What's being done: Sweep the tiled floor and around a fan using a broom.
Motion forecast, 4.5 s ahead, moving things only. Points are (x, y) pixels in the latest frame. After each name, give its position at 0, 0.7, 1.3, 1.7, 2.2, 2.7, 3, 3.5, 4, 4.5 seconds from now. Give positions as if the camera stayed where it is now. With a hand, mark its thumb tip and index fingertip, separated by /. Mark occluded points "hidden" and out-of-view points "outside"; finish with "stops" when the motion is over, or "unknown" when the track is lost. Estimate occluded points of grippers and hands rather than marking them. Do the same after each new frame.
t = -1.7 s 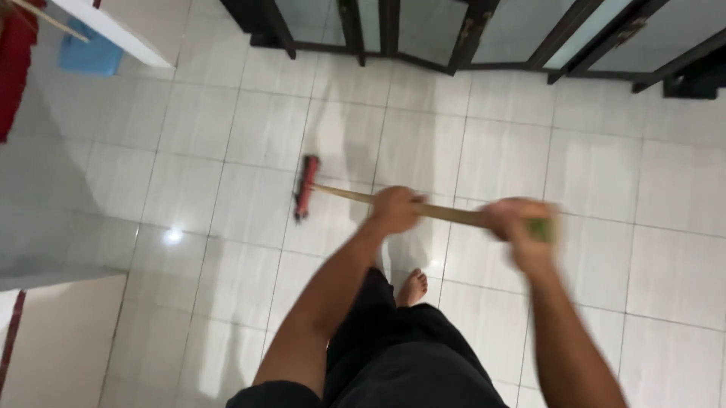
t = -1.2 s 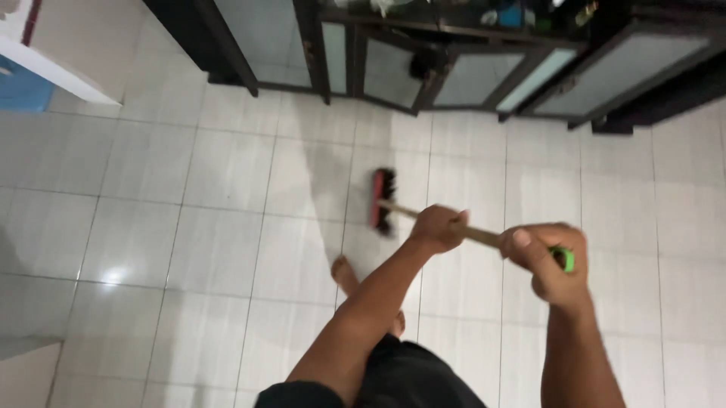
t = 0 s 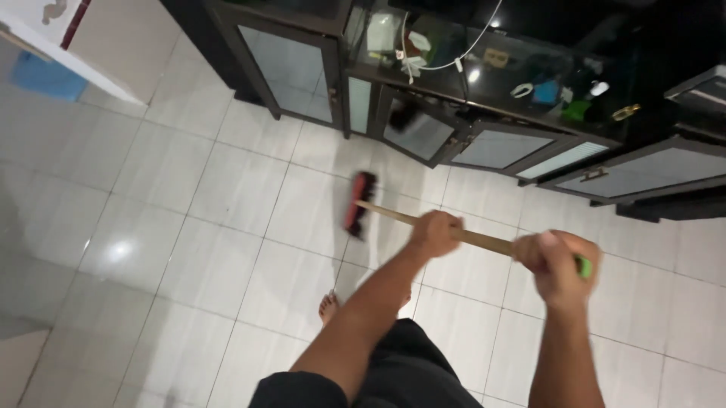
red and black broom with wooden handle: (403, 218) (427, 185) (253, 100) (187, 105) (185, 95) (208, 80) (226, 87) (168, 122) (90, 130) (198, 178)
left hand: (457, 233)/(458, 235) (493, 198)/(480, 214) (326, 104)/(326, 122) (268, 110)/(269, 115) (259, 109)/(258, 112) (289, 93)/(293, 93) (308, 92)/(308, 105) (245, 138)/(242, 142) (199, 107)/(196, 97) (235, 145)/(243, 151)
right hand: (542, 239)/(540, 271) (630, 171)/(622, 211) (306, 62)/(315, 94) (230, 50)/(243, 79) (211, 83)/(217, 101) (301, 33)/(309, 61) (235, 30)/(258, 59) (218, 105)/(227, 128) outside (131, 82)/(152, 80)

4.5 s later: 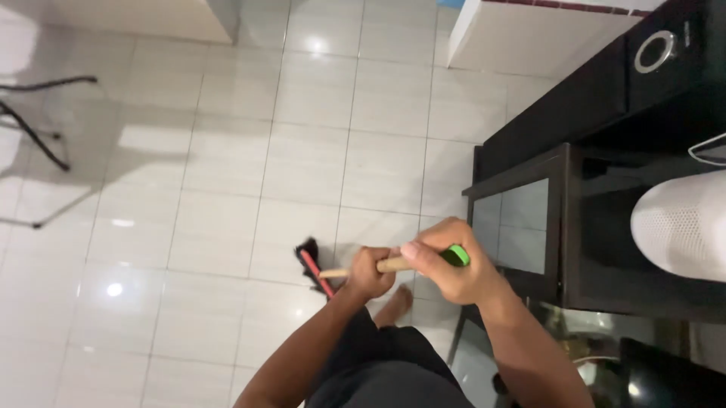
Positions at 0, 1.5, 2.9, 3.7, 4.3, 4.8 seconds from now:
red and black broom with wooden handle: (343, 273) (325, 287) (147, 191) (76, 212) (82, 71) outside
left hand: (397, 263)/(394, 267) (370, 224)/(371, 243) (227, 178)/(229, 198) (172, 158)/(175, 167) (159, 98)/(159, 107) (81, 82)/(81, 106)
right hand: (412, 256)/(420, 270) (376, 227)/(393, 241) (94, 238)/(129, 248) (42, 65)/(78, 95) (21, 121)/(51, 125) outside

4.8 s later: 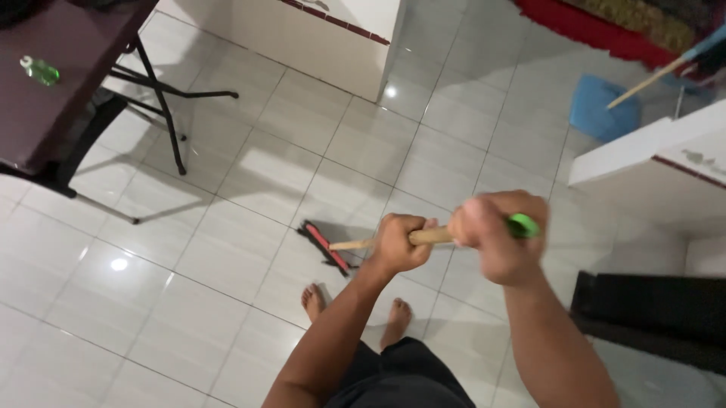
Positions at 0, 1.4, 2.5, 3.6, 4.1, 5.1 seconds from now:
red and black broom with wooden handle: (364, 244) (294, 130) (263, 16) (416, 84) (400, 139) (495, 230)
left hand: (435, 225)/(417, 241) (361, 150)/(353, 163) (320, 70)/(315, 75) (425, 169)/(409, 171) (396, 219)/(377, 208) (473, 307)/(450, 288)
right hand: (475, 208)/(478, 241) (337, 93)/(341, 128) outside/(313, 16) (412, 146)/(417, 146) (395, 162)/(359, 179) (503, 277)/(462, 296)

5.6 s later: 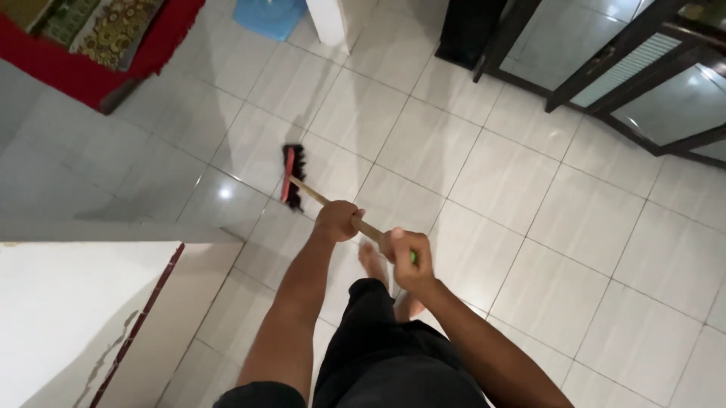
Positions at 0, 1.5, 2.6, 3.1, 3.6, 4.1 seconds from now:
red and black broom with wooden handle: (319, 197) (421, 91) (436, 23) outside outside outside
left hand: (368, 213)/(359, 223) (490, 112)/(495, 113) (493, 40)/(495, 40) outside outside outside
right hand: (407, 237)/(400, 243) (665, 8)/(622, 55) outside outside outside outside

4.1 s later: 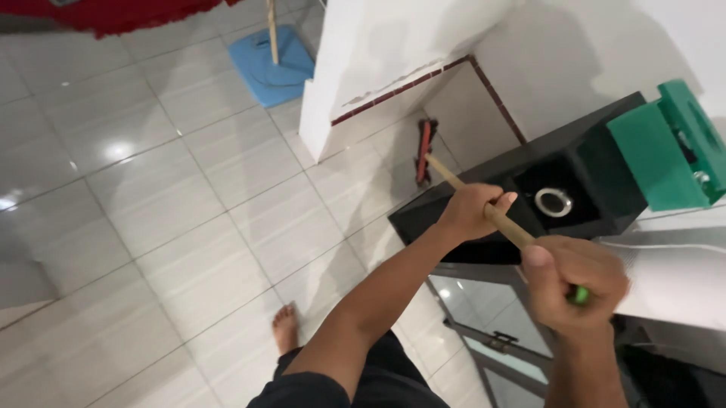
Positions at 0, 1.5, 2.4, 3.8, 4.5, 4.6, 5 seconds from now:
red and black broom with wooden handle: (453, 180) (511, 104) (422, 171) (345, 190) (363, 227) (335, 221) (385, 189)
left hand: (517, 198)/(491, 210) (527, 126)/(523, 130) (459, 157)/(449, 171) (389, 208)/(380, 218) (403, 248)/(403, 247) (377, 241)/(378, 240) (433, 203)/(422, 213)
right hand: (539, 238)/(549, 275) (551, 113)/(549, 112) (495, 156)/(488, 174) (444, 228)/(432, 238) (486, 246)/(481, 270) (452, 245)/(449, 264) (518, 211)/(502, 241)

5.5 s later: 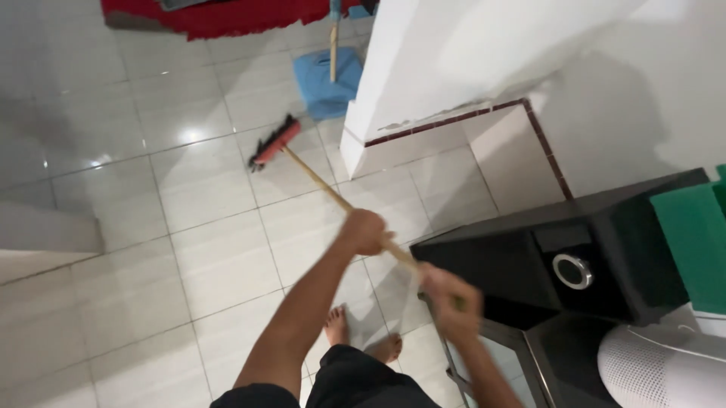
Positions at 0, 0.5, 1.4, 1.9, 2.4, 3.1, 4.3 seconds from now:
red and black broom with wooden handle: (338, 198) (425, 276) (261, 267) (305, 271) (246, 229) (86, 271) (55, 94)
left hand: (393, 238)/(377, 240) (498, 308)/(476, 317) (360, 251)/(353, 254) (339, 214)/(345, 229) (274, 209)/(291, 224) (190, 199)/(193, 217) (157, 83)/(144, 98)
right hand: (439, 277)/(428, 278) (551, 329)/(536, 353) (478, 270)/(459, 278) (342, 208)/(365, 199) (294, 296)/(322, 267) (143, 244)/(168, 235) (156, 62)/(169, 83)

